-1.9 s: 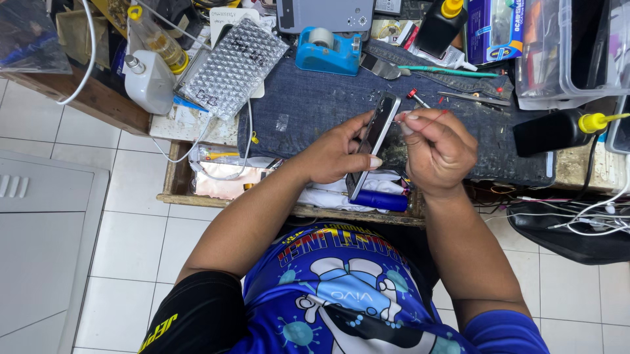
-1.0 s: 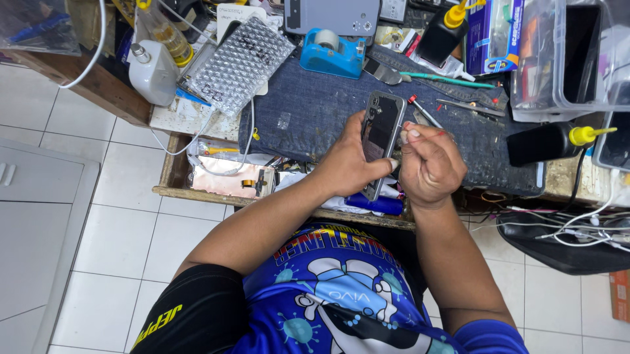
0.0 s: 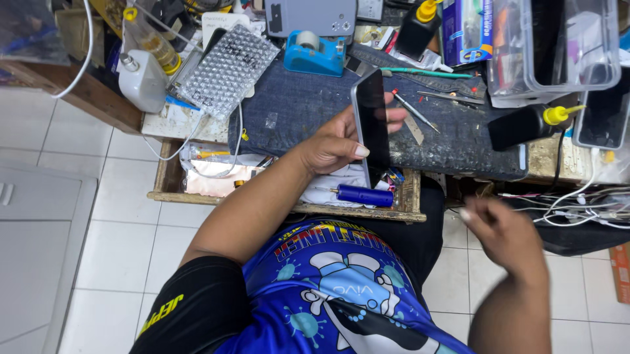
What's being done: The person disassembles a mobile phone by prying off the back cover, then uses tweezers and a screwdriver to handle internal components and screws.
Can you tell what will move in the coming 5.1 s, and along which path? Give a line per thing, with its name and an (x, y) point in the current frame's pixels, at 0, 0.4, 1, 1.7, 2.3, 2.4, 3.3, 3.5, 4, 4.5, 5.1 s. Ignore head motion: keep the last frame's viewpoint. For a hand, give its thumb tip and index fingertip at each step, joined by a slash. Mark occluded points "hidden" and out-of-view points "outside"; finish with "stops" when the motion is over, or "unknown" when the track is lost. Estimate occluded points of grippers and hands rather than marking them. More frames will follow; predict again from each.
smartphone with cracked screen and silver frame: (372, 126) (390, 86) (386, 83) (389, 81) (405, 75) (399, 75) (386, 85) (373, 85) (356, 102) (326, 109) (317, 98)
small SIM card tray: hidden hidden hidden hidden (363, 75) (353, 92) stops
left hand: (363, 154)/(390, 93) (371, 107)/(369, 61) (359, 72)/(355, 55) (361, 66)/(367, 48) (348, 72)/(355, 59) (343, 81)/(346, 72) (360, 126)/(369, 67) (351, 124)/(370, 88) (318, 105)/(363, 93) (321, 92)/(331, 74) (303, 69)/(318, 59)
right hand: (462, 219)/(471, 206) (377, 136)/(422, 79) (375, 126)/(421, 74) (378, 123)/(425, 75) (385, 117)/(439, 73) (384, 119)/(437, 73) (398, 108)/(433, 42) (395, 99)/(418, 52) (396, 97)/(407, 72) (344, 107)/(343, 98) (340, 146)/(343, 129)

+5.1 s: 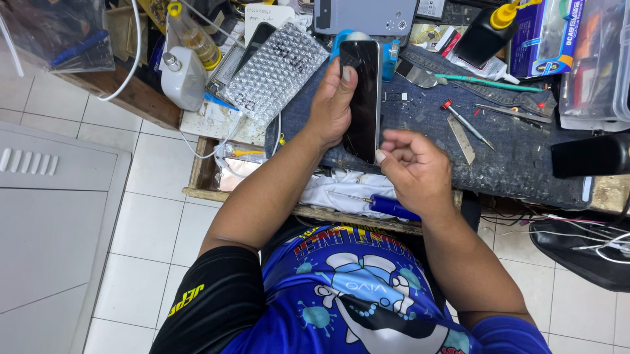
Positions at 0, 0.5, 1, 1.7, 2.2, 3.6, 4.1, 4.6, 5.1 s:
smartphone with cracked screen and silver frame: (361, 101) (371, 105) (375, 112) (386, 122) (387, 123) (383, 107) (320, 106) (317, 115) (323, 120)
left hand: (350, 70)/(366, 56) (365, 69)/(376, 71) (374, 80)/(375, 75) (393, 98)/(390, 92) (393, 100)/(391, 91) (390, 94)/(385, 75) (321, 77)/(329, 93) (322, 69)/(340, 87) (334, 76)/(346, 93)
right hand: (380, 154)/(386, 136) (383, 157)/(386, 151) (385, 163)/(391, 162) (384, 178)/(402, 169) (385, 179)/(402, 170) (388, 168)/(393, 165) (380, 151)/(384, 141) (389, 135)/(405, 107) (394, 175)/(397, 164)

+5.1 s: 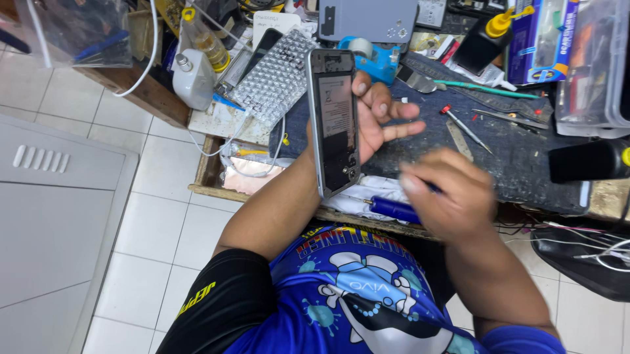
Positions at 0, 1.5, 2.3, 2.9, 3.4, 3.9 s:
smartphone with cracked screen and silver frame: (335, 122) (382, 126) (384, 127) (390, 130) (378, 140) (377, 147)
left hand: (346, 80)/(358, 97) (382, 98)/(387, 96) (387, 101)/(388, 97) (397, 114)/(393, 103) (383, 118)/(379, 110) (384, 126)/(378, 118)
right hand: (404, 177)/(407, 166) (382, 179)/(384, 167) (386, 180)/(395, 150) (386, 184)/(399, 164) (381, 192)/(391, 165) (378, 200)/(385, 177)

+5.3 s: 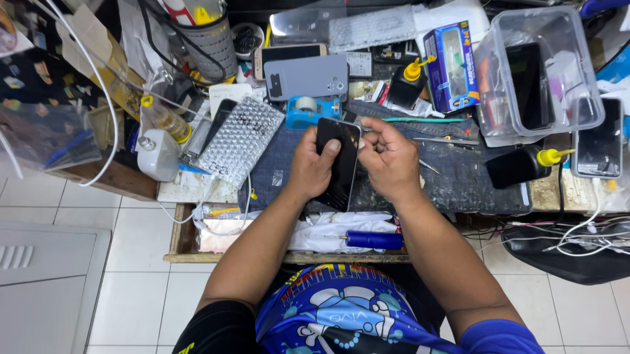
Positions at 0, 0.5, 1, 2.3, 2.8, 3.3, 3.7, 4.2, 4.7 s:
smartphone with cracked screen and silver frame: (338, 163) (357, 162) (364, 176) (373, 193) (377, 203) (361, 192) (337, 181) (345, 168) (348, 171)
left hand: (340, 143)/(336, 135) (361, 157)/(352, 138) (368, 188)/(361, 159) (368, 206)/(363, 176) (367, 210)/(365, 184) (353, 199)/(355, 160) (309, 143)/(304, 154) (347, 108)/(336, 120) (365, 117)/(350, 127)
right hand: (359, 142)/(361, 122) (388, 155)/(386, 148) (397, 185)/(403, 178) (391, 191)/(396, 184) (390, 199)/(397, 191) (383, 202)/(386, 195) (380, 203)/(383, 199) (370, 198)/(374, 194) (368, 181)/(371, 176)

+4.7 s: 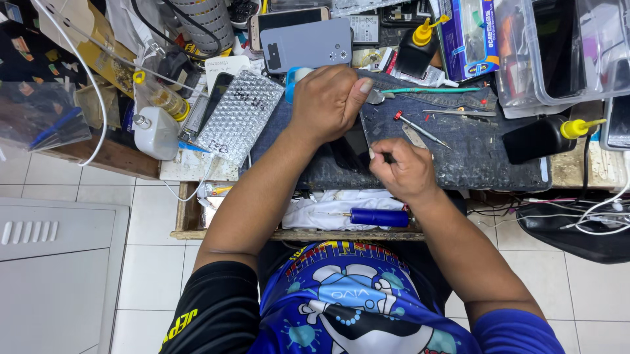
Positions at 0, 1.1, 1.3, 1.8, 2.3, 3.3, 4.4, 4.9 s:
smartphone with cracked screen and silver frame: (352, 143) (373, 149) (372, 134) (384, 139) (395, 145) (410, 168) (421, 179) (349, 135)
left hand: (370, 81)/(353, 93) (398, 146)/(399, 68) (400, 144)/(351, 60) (395, 162)/(371, 98) (401, 171)/(389, 104) (413, 189)/(413, 135) (412, 207)/(428, 141) (303, 117)/(368, 92)
right hand: (374, 153)/(378, 147) (383, 108)/(392, 104) (399, 109)/(407, 105) (414, 148)/(418, 140) (424, 155)/(427, 140) (423, 162)/(433, 149) (438, 154)/(434, 142) (378, 154)/(383, 143)

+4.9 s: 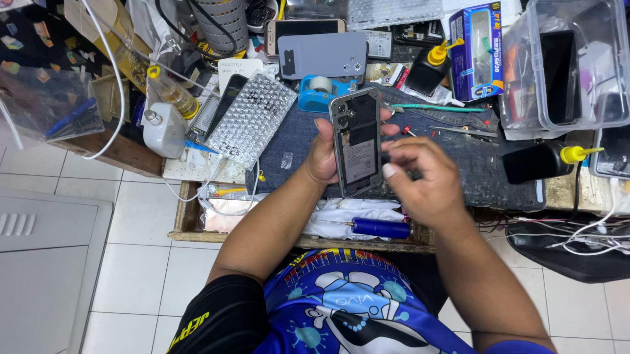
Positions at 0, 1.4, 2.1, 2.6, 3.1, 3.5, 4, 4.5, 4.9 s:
smartphone with cracked screen and silver frame: (357, 144) (344, 148) (350, 155) (350, 155) (355, 154) (350, 144) (347, 144) (343, 137) (345, 137)
left hand: (314, 122)/(378, 102) (299, 119)/(365, 113) (306, 128)/(370, 121) (310, 131)/(368, 124) (317, 127)/(365, 129) (316, 133)/(348, 107) (322, 133)/(347, 107) (332, 140)/(342, 100) (332, 146)/(340, 101)
right hand: (387, 165)/(393, 155) (359, 181)/(365, 168) (365, 176)/(375, 158) (362, 175)/(376, 158) (370, 169)/(377, 151) (333, 195)/(380, 132) (349, 185)/(369, 133) (344, 160)/(357, 130) (358, 155)/(351, 140)

